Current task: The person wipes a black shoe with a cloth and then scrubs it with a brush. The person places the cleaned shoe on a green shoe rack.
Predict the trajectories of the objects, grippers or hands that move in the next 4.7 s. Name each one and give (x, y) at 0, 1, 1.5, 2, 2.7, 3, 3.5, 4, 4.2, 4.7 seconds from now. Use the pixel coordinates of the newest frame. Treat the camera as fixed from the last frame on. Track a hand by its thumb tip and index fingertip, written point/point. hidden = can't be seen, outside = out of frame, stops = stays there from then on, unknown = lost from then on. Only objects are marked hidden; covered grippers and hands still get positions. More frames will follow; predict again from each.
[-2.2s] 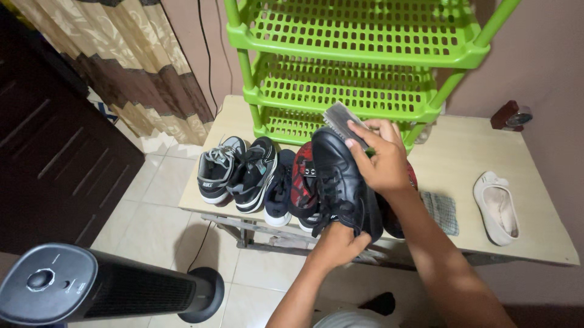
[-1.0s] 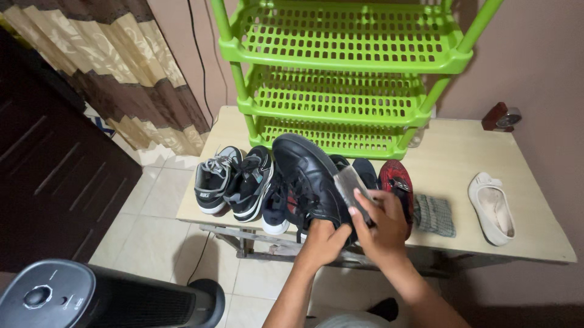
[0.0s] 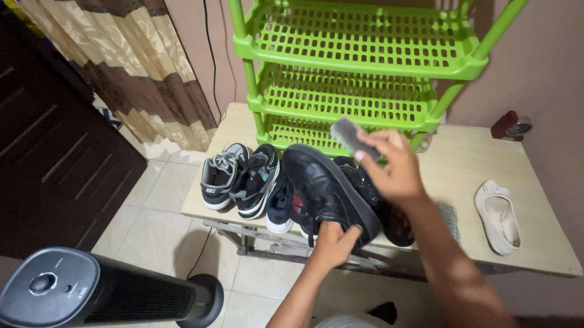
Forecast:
black leather sneaker: (327, 193) (295, 194) (298, 198) (323, 189) (347, 179) (340, 184) (309, 184) (325, 180) (329, 182) (318, 195)
shoe brush: (353, 139) (362, 218) (366, 219) (395, 191) (379, 190) (370, 181) (361, 200) (365, 191) (368, 187) (384, 181)
left hand: (358, 227)/(352, 202) (330, 212)/(327, 195) (327, 212)/(320, 190) (374, 213)/(361, 195) (342, 183)/(348, 166) (327, 185)/(333, 165) (283, 185)/(291, 162) (297, 183)/(308, 158) (294, 179)/(308, 157) (277, 205)/(300, 184)
right hand: (360, 157)/(359, 136) (361, 239)/(368, 222) (360, 240)/(372, 228) (382, 214)/(403, 203) (364, 208)/(386, 201) (362, 203)/(382, 197) (353, 219)/(366, 208) (365, 214)/(376, 199) (370, 209)/(384, 196) (389, 194)/(402, 181)

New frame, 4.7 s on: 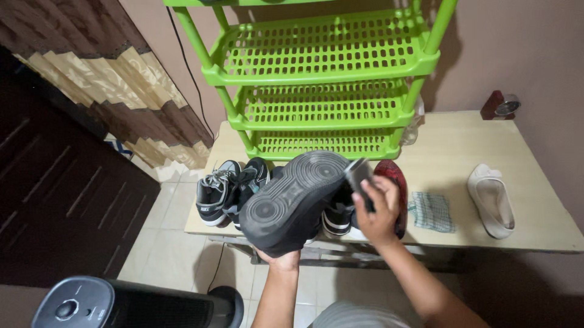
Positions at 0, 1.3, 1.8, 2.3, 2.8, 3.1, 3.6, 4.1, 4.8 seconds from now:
black leather sneaker: (290, 202) (325, 187) (325, 183) (326, 163) (328, 144) (331, 130) (310, 149) (314, 147) (369, 150)
shoe brush: (360, 180) (417, 171) (418, 166) (423, 163) stops
left hand: (251, 216)/(271, 194) (335, 245)/(333, 237) (341, 238)/(337, 229) (348, 216)/(348, 205) (344, 196)/(342, 184) (332, 193)/(336, 174) (298, 161)/(302, 155) (311, 153)/(306, 147) (363, 137)/(361, 133)
right hand: (356, 194)/(364, 181) (428, 173)/(419, 164) (422, 161)/(422, 150) (349, 208)/(347, 184) (345, 171)/(344, 170) (353, 162)/(355, 164) (335, 165)/(338, 159) (337, 163)/(339, 154) (359, 205)/(360, 192)

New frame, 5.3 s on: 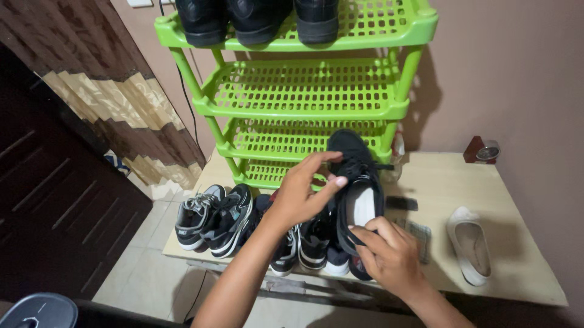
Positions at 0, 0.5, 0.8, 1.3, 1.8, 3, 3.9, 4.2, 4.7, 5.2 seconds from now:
black leather sneaker: (358, 190) (414, 69) outside outside outside outside outside outside outside outside
left hand: (341, 180)/(338, 155) (296, 182)/(293, 159) (286, 146)/(278, 117) (325, 42)/(289, 9) (330, 22)/outside (271, 25)/(221, 8) (220, 28)/(170, 12) (223, 29)/(175, 16) (217, 54)/(169, 37) (265, 179)/(243, 160)
right hand: (359, 244)/(353, 229) (408, 134)/(412, 127) (388, 9)/outside outside (347, 16)/outside (342, 31)/outside (346, 33)/outside (346, 33)/outside (347, 48)/(394, 8) (344, 207)/(367, 189)

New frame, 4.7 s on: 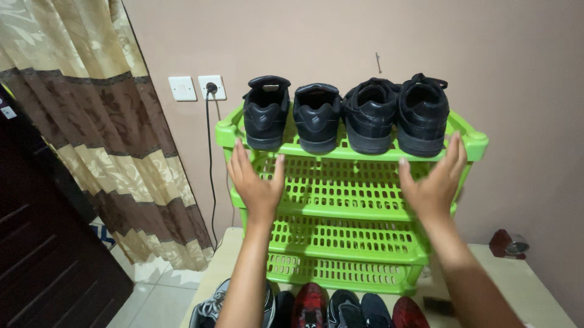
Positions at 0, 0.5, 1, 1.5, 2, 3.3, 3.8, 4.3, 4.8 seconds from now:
black and grey sneaker with white sole: (345, 310) (345, 310) (345, 310) (345, 310) outside outside outside outside outside
left hand: (280, 157)/(238, 140) (307, 283)/(282, 259) outside outside (352, 325)/(364, 319) outside outside outside outside
right hand: (405, 158)/(458, 133) (391, 318)/(416, 297) outside outside outside outside outside outside outside

